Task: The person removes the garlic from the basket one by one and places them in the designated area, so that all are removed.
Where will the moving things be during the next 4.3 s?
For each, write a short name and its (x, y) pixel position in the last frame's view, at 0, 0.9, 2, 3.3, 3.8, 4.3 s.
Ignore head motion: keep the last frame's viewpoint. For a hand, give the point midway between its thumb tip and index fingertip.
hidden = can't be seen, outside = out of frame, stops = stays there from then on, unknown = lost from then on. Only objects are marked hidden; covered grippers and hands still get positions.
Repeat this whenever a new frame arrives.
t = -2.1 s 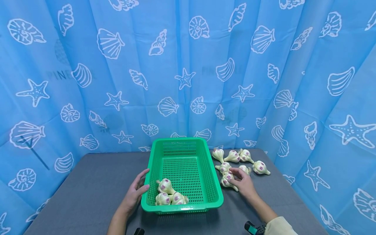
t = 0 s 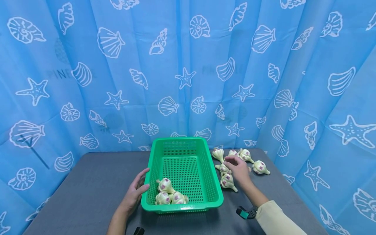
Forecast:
right hand: (228, 160) (210, 147) (184, 166) (178, 195) (178, 197) (179, 199)

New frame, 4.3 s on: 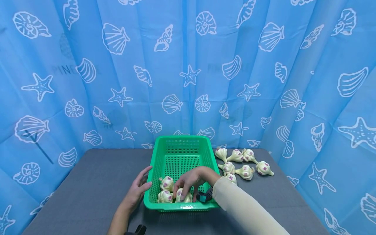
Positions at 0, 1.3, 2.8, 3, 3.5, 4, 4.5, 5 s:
white garlic bulb with purple marks: (183, 196) (186, 180) (203, 163) (207, 161) (218, 162) (229, 165) (240, 169) (245, 172)
right hand: (182, 198) (187, 181) (205, 161) (210, 158) (221, 159) (233, 162) (243, 167) (250, 170)

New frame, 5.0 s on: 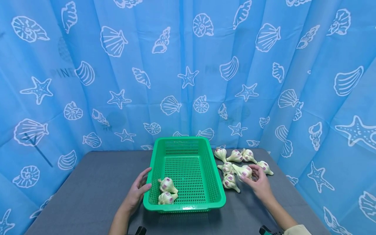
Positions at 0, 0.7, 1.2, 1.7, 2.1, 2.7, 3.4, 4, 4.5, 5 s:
white garlic bulb with purple marks: (244, 172) (249, 179) (250, 183) (250, 184) stops
right hand: (249, 170) (253, 177) (254, 180) stops

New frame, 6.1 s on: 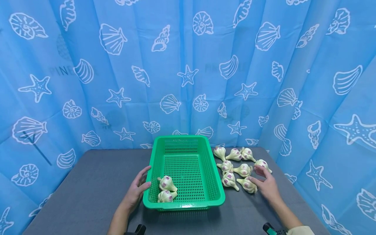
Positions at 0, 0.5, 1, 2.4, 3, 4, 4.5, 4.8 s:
right hand: (255, 170) (248, 157) (231, 146) (191, 151) (181, 161) (169, 174) (166, 180) (166, 181)

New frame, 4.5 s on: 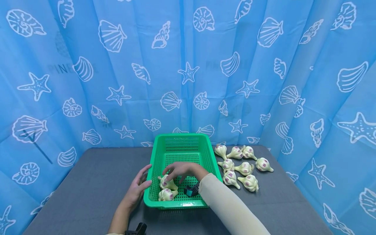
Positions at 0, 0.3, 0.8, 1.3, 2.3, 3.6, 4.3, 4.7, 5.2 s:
white garlic bulb with purple marks: (167, 182) (167, 181) (167, 182) (169, 181) (171, 179) (187, 159) (199, 154) (207, 150) (218, 149)
right hand: (167, 179) (167, 180) (167, 180) (168, 180) (170, 178) (186, 159) (196, 154) (205, 148) (217, 147)

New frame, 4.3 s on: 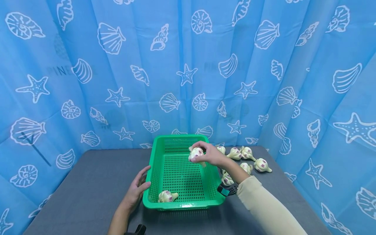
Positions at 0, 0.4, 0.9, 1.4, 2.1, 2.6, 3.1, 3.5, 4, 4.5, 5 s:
white garlic bulb with purple marks: (197, 155) (205, 151) (216, 150) (227, 152) (243, 158) (252, 161) (258, 166) (263, 171) (265, 177) stops
right hand: (195, 155) (203, 149) (215, 148) (227, 149) (243, 154) (252, 157) (259, 162) (264, 167) (266, 173) stops

